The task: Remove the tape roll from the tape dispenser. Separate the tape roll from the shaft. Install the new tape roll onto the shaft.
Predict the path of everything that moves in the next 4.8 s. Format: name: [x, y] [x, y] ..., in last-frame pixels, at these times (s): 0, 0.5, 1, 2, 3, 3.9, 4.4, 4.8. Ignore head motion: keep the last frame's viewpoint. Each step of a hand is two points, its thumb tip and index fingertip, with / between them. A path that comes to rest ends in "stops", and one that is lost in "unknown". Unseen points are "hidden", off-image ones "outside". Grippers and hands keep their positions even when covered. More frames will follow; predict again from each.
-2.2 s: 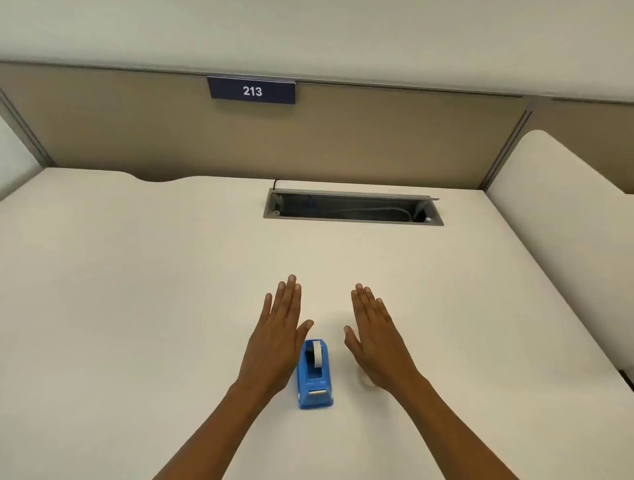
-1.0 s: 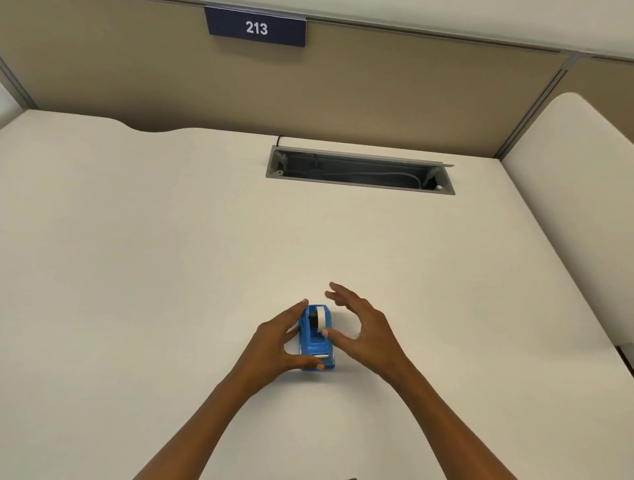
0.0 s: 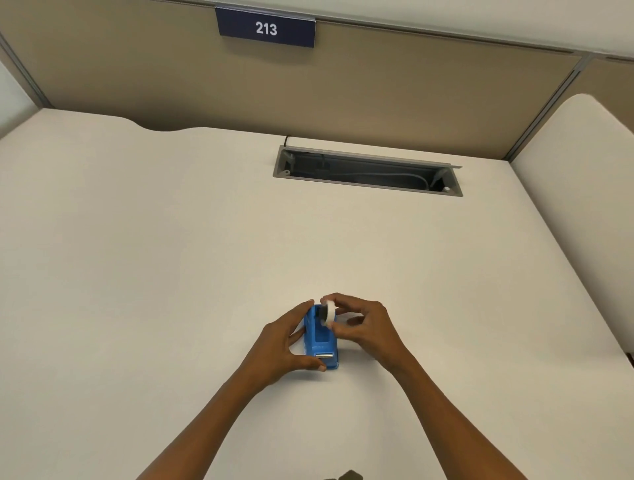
thin white tape roll: [330, 311] [341, 295] [346, 300] [349, 294] [336, 257] [324, 263] stops
black plastic shaft: [323, 313] [331, 295] [337, 297] [334, 295] [323, 297] [312, 291] [324, 296] [327, 303]
left hand: [326, 367]/[315, 303] [325, 315]/[325, 276] [336, 305]/[337, 284] [327, 295]/[330, 284] [322, 300]/[322, 288] [311, 294]/[310, 283] [322, 300]/[321, 288] [326, 306]/[324, 291]
right hand: [327, 323]/[324, 298] [337, 305]/[336, 278] [347, 297]/[338, 285] [346, 307]/[348, 273] [331, 269]/[340, 248] [322, 279]/[330, 252] [354, 353]/[354, 317] [367, 357]/[358, 330]

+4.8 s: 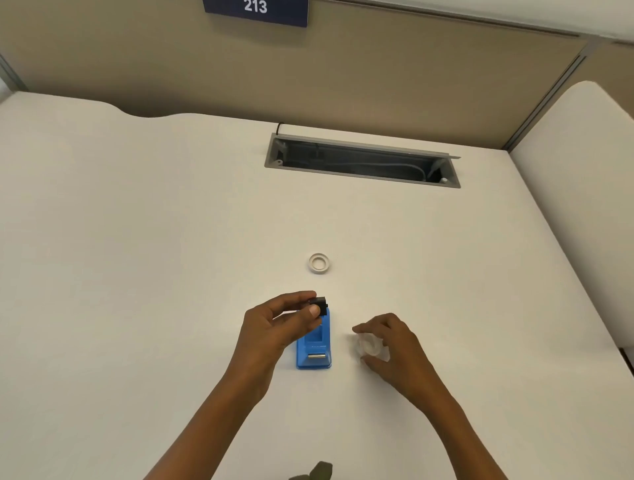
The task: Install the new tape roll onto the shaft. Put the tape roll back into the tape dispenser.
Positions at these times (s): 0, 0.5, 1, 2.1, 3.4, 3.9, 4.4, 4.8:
black plastic shaft: [319, 306] [338, 317] [347, 324] [313, 303] [310, 315] stops
full clear tape roll: [371, 345] [363, 316] [356, 322] [319, 303] [316, 314] [317, 321] stops
left hand: [318, 309]/[317, 292] [336, 321]/[337, 304] [342, 327]/[349, 308] [302, 311]/[303, 291] [319, 333]/[317, 297] [317, 328]/[317, 297] [321, 323]/[316, 293] [320, 324]/[319, 303]
right hand: [361, 356]/[352, 328] [360, 337]/[366, 290] [355, 344]/[361, 295] [312, 318]/[318, 280] [314, 317]/[320, 293] [328, 320]/[313, 308] [328, 318]/[314, 298] [322, 322]/[317, 309]

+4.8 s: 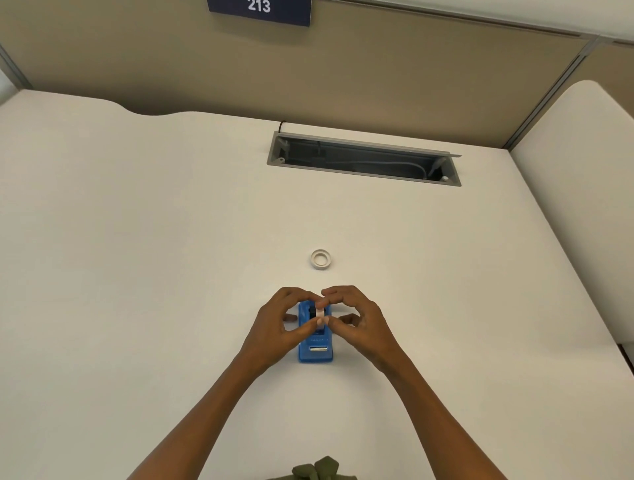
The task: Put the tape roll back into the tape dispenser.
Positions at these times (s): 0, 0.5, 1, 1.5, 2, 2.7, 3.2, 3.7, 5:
left hand: [322, 317]/[321, 297] [320, 324]/[318, 295] [320, 324]/[314, 294] [317, 315]/[316, 290] [318, 326]/[315, 294] [316, 322]/[314, 295] [318, 322]/[314, 295] [318, 321]/[316, 296] [320, 358]/[309, 293]
right hand: [324, 316]/[319, 303] [318, 313]/[317, 296] [313, 296]/[314, 296] [332, 311]/[317, 298] [327, 310]/[318, 294] [316, 316]/[317, 296] [324, 297]/[319, 294] [316, 312]/[316, 301] [327, 310]/[323, 313]

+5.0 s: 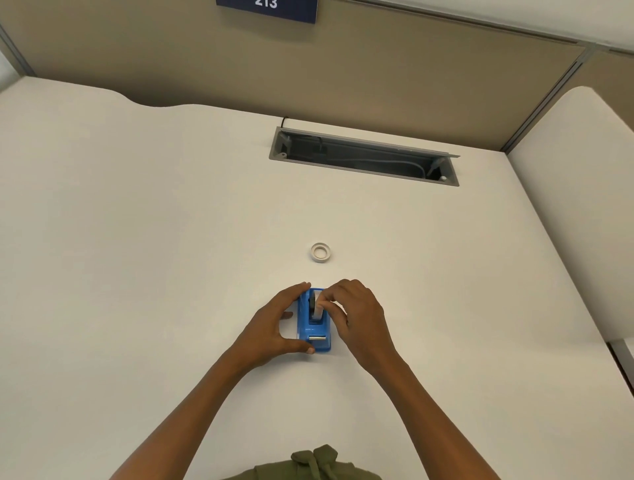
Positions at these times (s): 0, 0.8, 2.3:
right hand: [327, 299]/[322, 302] [322, 328]/[326, 326] [328, 354]/[321, 341]

